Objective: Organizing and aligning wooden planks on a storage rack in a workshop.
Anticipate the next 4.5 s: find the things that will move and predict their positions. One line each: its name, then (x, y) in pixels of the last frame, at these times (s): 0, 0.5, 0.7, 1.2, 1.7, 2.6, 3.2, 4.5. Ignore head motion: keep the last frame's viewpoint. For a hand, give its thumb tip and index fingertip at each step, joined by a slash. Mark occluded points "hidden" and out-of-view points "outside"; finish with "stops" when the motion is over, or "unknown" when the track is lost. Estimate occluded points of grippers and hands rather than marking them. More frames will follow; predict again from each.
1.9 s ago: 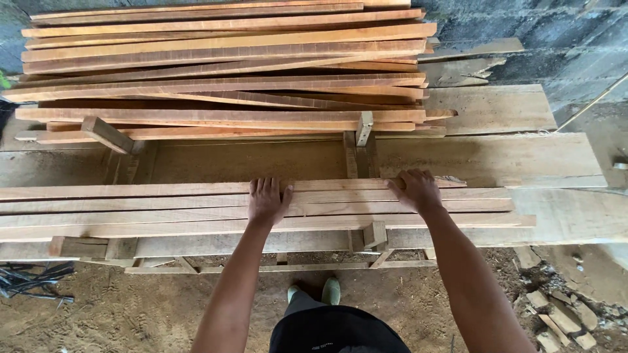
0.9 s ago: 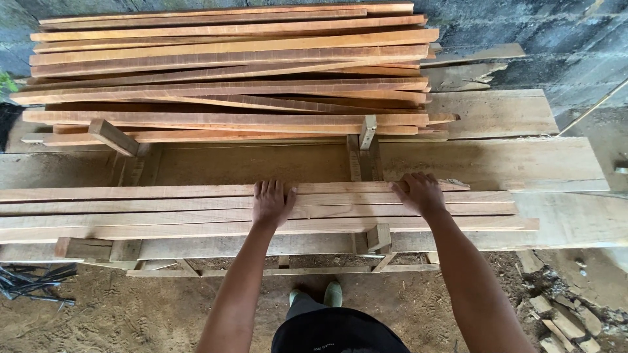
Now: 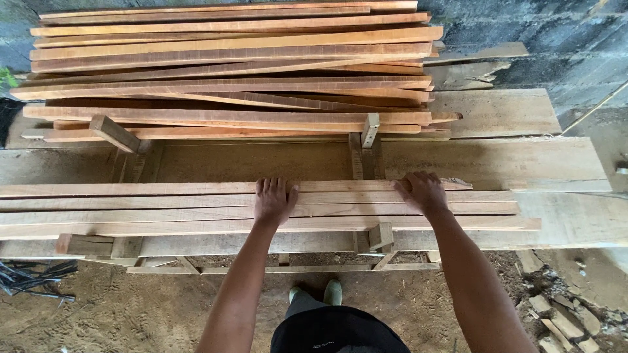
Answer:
bundle of long pale wooden planks: (258, 207) (258, 207) (259, 206) (248, 202) (248, 198) (244, 195) (240, 193) (248, 193)
left hand: (296, 187)/(281, 181) (296, 186)/(281, 177) (297, 187)/(282, 177) (295, 183)/(281, 173) (291, 184)/(284, 169) (188, 177)/(185, 172) (192, 175)/(188, 171) (134, 175)/(137, 177)
right hand: (394, 184)/(406, 186) (395, 183)/(407, 184) (395, 184)/(406, 184) (379, 184)/(396, 176) (292, 190)/(315, 171) (303, 174)/(319, 176) (235, 186)/(257, 166) (192, 181)/(221, 171)

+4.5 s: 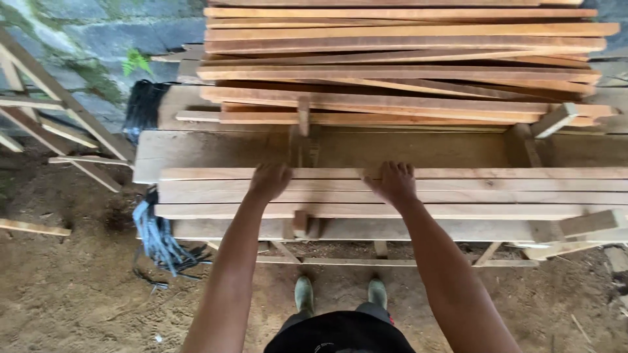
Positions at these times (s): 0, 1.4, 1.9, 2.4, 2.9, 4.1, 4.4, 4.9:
bundle of long pale wooden planks: (427, 192) (416, 193) (417, 191) (415, 193) (409, 193) (398, 190) (396, 186) (392, 183)
left hand: (290, 170)/(285, 173) (282, 175)/(269, 168) (285, 172)/(269, 164) (281, 180)/(280, 161) (224, 189)/(209, 166) (130, 175)/(158, 159) (135, 178)/(156, 161) (144, 170)/(172, 158)
right hand: (362, 178)/(383, 169) (321, 177)/(341, 169) (322, 175)/(340, 163) (328, 176)/(342, 168) (327, 177)/(342, 158) (319, 195)/(322, 169) (316, 193)/(321, 166) (320, 189)/(320, 164)

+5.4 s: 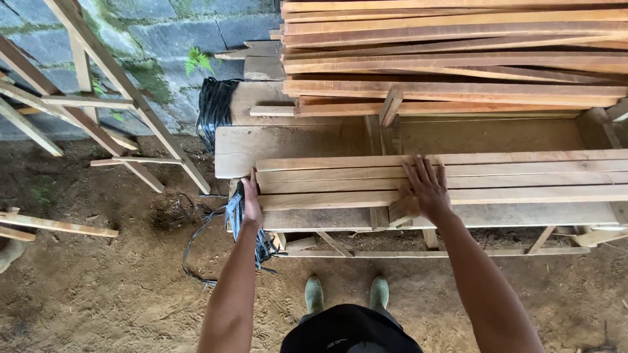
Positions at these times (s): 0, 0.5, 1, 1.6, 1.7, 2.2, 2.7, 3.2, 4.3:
left hand: (241, 179)/(251, 167) (238, 183)/(248, 169) (240, 176)/(249, 161) (261, 163)/(263, 158) (261, 165)/(264, 159) (281, 177)/(287, 159) (310, 183)/(295, 160) (307, 180)/(298, 158) (246, 174)/(245, 177)
right hand: (401, 189)/(406, 161) (403, 187)/(405, 162) (401, 185)/(404, 159) (392, 182)/(413, 148) (390, 181)/(410, 147) (369, 178)/(385, 153) (327, 187)/(349, 154) (329, 181)/(348, 155) (326, 180)/(345, 154)

